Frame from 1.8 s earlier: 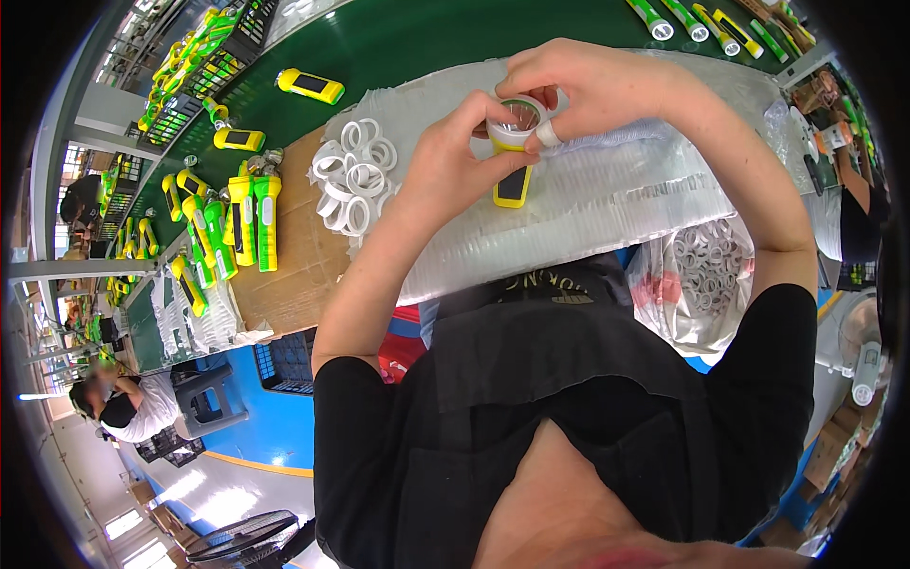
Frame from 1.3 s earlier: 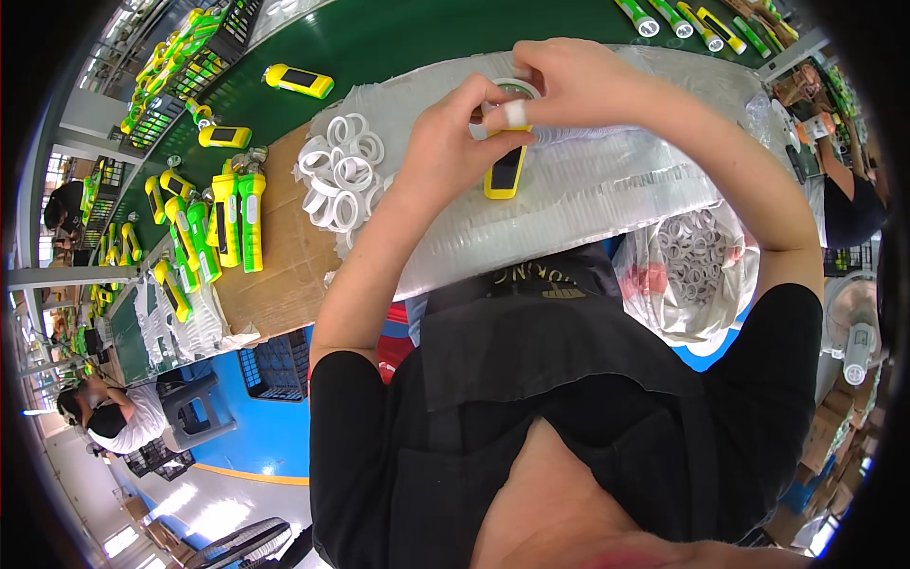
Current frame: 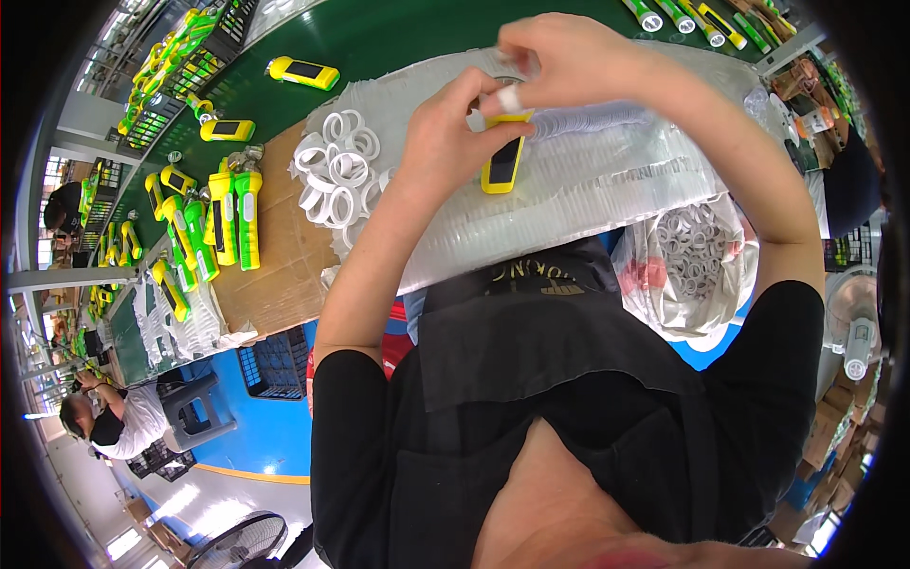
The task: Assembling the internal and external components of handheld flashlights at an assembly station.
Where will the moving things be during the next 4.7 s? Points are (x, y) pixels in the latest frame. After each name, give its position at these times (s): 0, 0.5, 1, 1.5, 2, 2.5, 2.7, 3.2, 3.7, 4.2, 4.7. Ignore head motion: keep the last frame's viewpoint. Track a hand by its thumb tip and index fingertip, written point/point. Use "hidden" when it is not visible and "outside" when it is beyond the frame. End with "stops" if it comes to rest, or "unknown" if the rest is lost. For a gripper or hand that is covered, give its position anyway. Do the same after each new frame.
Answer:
yellow and green flashlight: (502, 151) (491, 159) (494, 174) (491, 118) outside stops
yellow and green flashlight: (304, 73) (304, 73) (304, 73) (304, 73) (327, 61) (532, 115) (549, 167) (547, 216) (593, 199) (534, 206) (495, 154)
white plastic ring: (506, 94) (478, 126) (480, 147) (488, 112) outside stops
left hand: (529, 127)/(500, 94) (517, 135)/(489, 103) (522, 153)/(501, 102) (519, 115)/(511, 48) (356, 53)/(341, 55) (517, 143)/(516, 114) (507, 87)/(521, 78) (530, 166)/(548, 147) (524, 146)/(518, 107) (497, 169)/(515, 138) (427, 153)/(399, 118)
right hand: (503, 97)/(529, 63) (457, 194)/(466, 164) (474, 206)/(462, 163) (474, 146)/(449, 110) outside (519, 72)/(501, 81) (542, 147)/(489, 141) (515, 168)/(497, 148) (588, 148)/(560, 136) (511, 170)/(489, 161) (491, 120)/(465, 101)

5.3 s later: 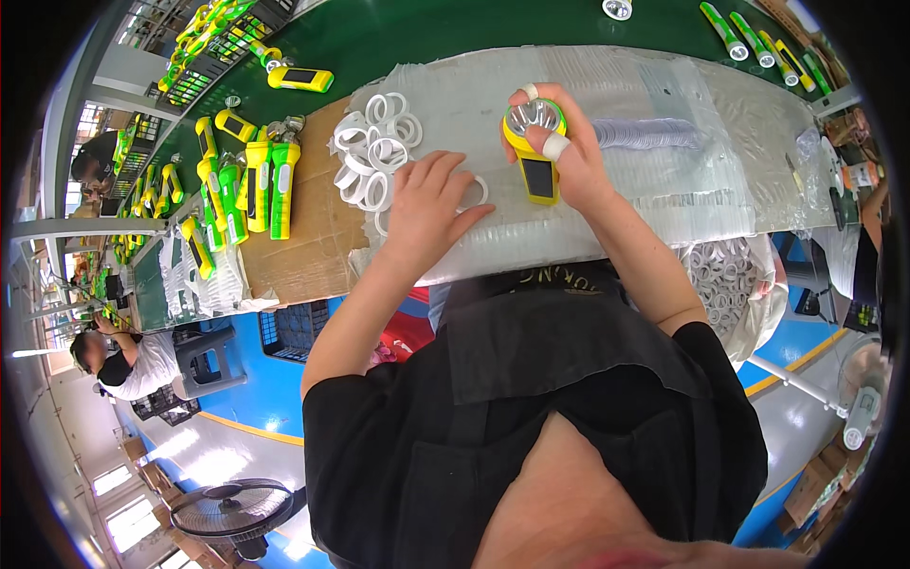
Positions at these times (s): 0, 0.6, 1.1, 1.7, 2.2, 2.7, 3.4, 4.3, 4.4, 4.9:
yellow and green flashlight: (536, 156) (534, 155) (544, 155) (537, 150) (542, 151) (545, 155) (551, 160) (554, 168) (556, 168) (573, 149)
white plastic ring: (468, 192) (500, 112) (529, 107) (525, 86) (521, 91) (533, 104) (562, 112) (574, 111) (575, 111) (606, 111)
left hand: (483, 202)/(472, 177) (515, 156)/(496, 120) (528, 147)/(516, 114) (530, 118)/(530, 86) (529, 128)/(524, 93) (537, 142)/(534, 108) (560, 157)/(559, 108) (581, 144)/(569, 105) (586, 146)/(576, 105) (586, 172)/(565, 55)
right hand: (526, 131)/(516, 101) (518, 122)/(512, 86) (567, 121)/(535, 36) (520, 141)/(518, 80) (526, 139)/(525, 82) unknown

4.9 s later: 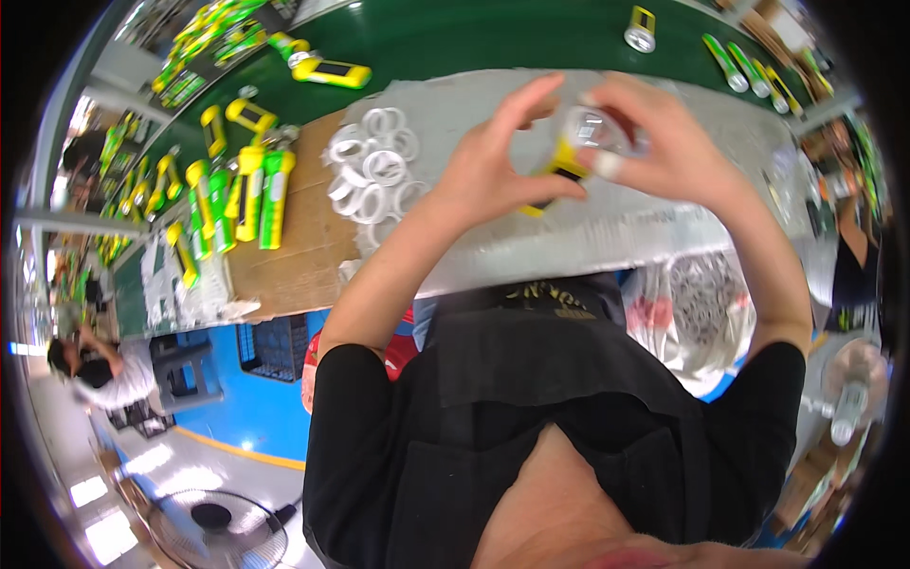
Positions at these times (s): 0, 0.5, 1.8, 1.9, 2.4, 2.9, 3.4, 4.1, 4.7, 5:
yellow and green flashlight: (564, 168) (511, 69) (625, 40) stops
yellow and green flashlight: (331, 71) (331, 71) (552, 241) (550, 238) (605, 234) (586, 234) (528, 234) (527, 172) (542, 181) (550, 188)
white plastic ring: (597, 132) (537, 50) (628, 47) stops
white plastic ring: hidden hidden hidden hidden hidden hidden hidden (481, 109) (531, 130) (566, 137)
left hand: (573, 190)/(559, 81) (512, 93)/(501, 49) (501, 123)/(540, 151) (501, 129)/(541, 156) (560, 163)/(552, 128) (555, 191)/(571, 160) (507, 193)/(524, 162) (484, 138)/(472, 112) (524, 165)/(528, 134) (571, 180)/(564, 140)
right hand: (589, 157)/(591, 103) (534, 37)/(527, 35) (537, 203)/(509, 206) (533, 203)/(508, 204) (612, 179)/(584, 165) (572, 191)/(547, 176) (516, 187)/(496, 171) (512, 136)/(505, 112) (534, 147)/(530, 97) (581, 161)/(572, 121)

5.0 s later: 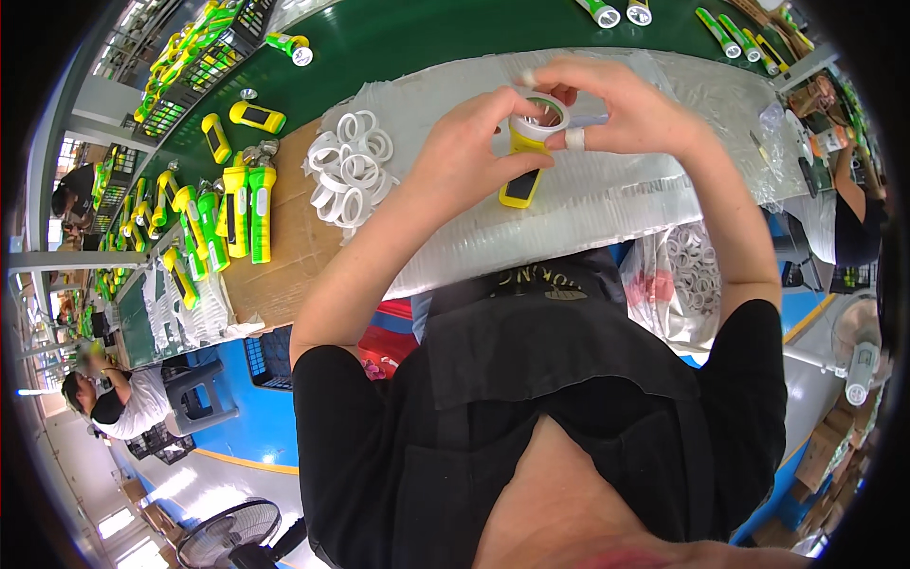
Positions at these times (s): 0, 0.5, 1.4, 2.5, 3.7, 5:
yellow and green flashlight: (523, 168) (528, 173) (531, 173) (564, 0) (590, 17) (590, 17)
yellow and green flashlight: (262, 213) (262, 213) (262, 213) (263, 195) (552, 225) (601, 216)
white plastic ring: (539, 115) (545, 109) (550, 113) (582, 18) (593, 23) (593, 23)
left hand: (549, 158)/(537, 118) (556, 145)/(537, 111) (558, 145)/(551, 107) (282, 202)/(258, 177) (525, 169)/(527, 137) (544, 153)/(535, 117)
right hand: (557, 137)/(543, 98) (541, 123)/(569, 86) (538, 120)/(563, 94) (569, 12)/outside (524, 186)/(503, 162) (608, 156)/(573, 150)

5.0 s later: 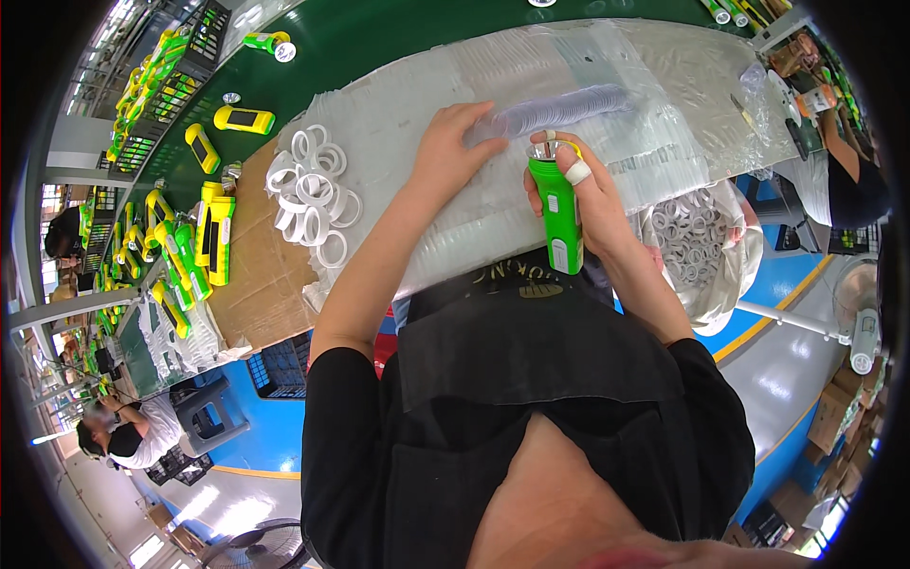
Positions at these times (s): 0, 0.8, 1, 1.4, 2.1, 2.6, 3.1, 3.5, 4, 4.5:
yellow and green flashlight: (559, 211) (463, 245) (410, 200) (408, 181) (425, 178) (449, 175) (457, 173) (462, 179) stops
white plastic ring: hidden hidden hidden (374, 228) (393, 138) (463, 114) (475, 123) (471, 119) (479, 115) (482, 117)
left hand: (502, 143)/(489, 106) (447, 189)/(467, 159) (388, 209)/(355, 187) (391, 244)/(372, 237) (416, 177)/(401, 144) (492, 160)/(460, 118) (500, 159)/(470, 122) (499, 152)/(470, 114) stops
right hand: (563, 141)/(528, 138) (453, 181)/(431, 172) (424, 157)/(399, 138) (406, 152)/(393, 126) (416, 139)/(402, 89) (493, 137)/(461, 97) (498, 142)/(487, 101) (471, 135)/(497, 88) (481, 134)/(494, 81) (500, 130)/(514, 84)

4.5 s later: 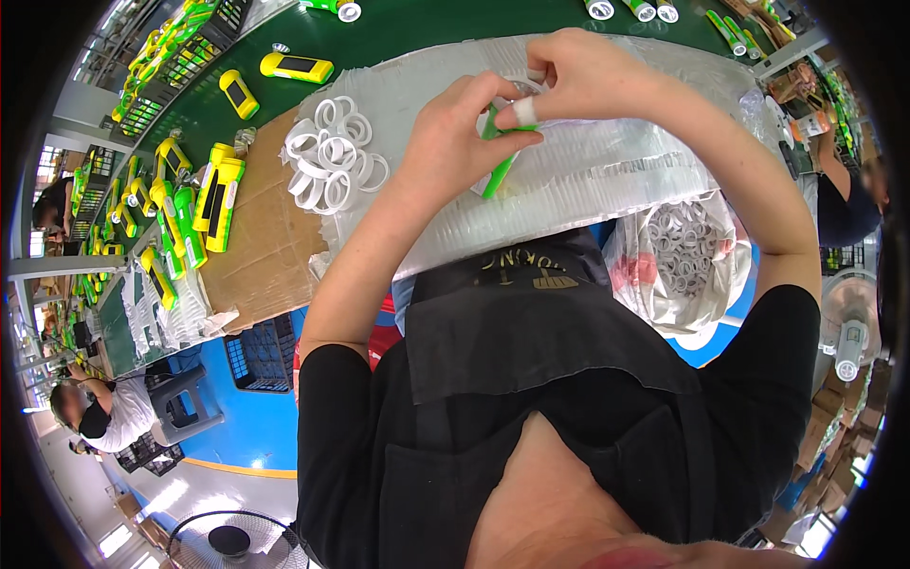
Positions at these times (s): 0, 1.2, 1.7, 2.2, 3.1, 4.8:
yellow and green flashlight: (500, 154) outside outside stops
yellow and green flashlight: (330, 4) (330, 4) outside outside (538, 158) (492, 187)
white plastic ring: (519, 100) outside outside stops
left hand: (530, 131)/(512, 93) (425, 12)/outside outside outside (492, 142)/(493, 108) (466, 140)/(488, 119)
right hand: (533, 114)/(548, 76) outside (550, 10)/outside (533, 66)/(539, 38) (495, 166)/(504, 109) (472, 133)/(449, 133)

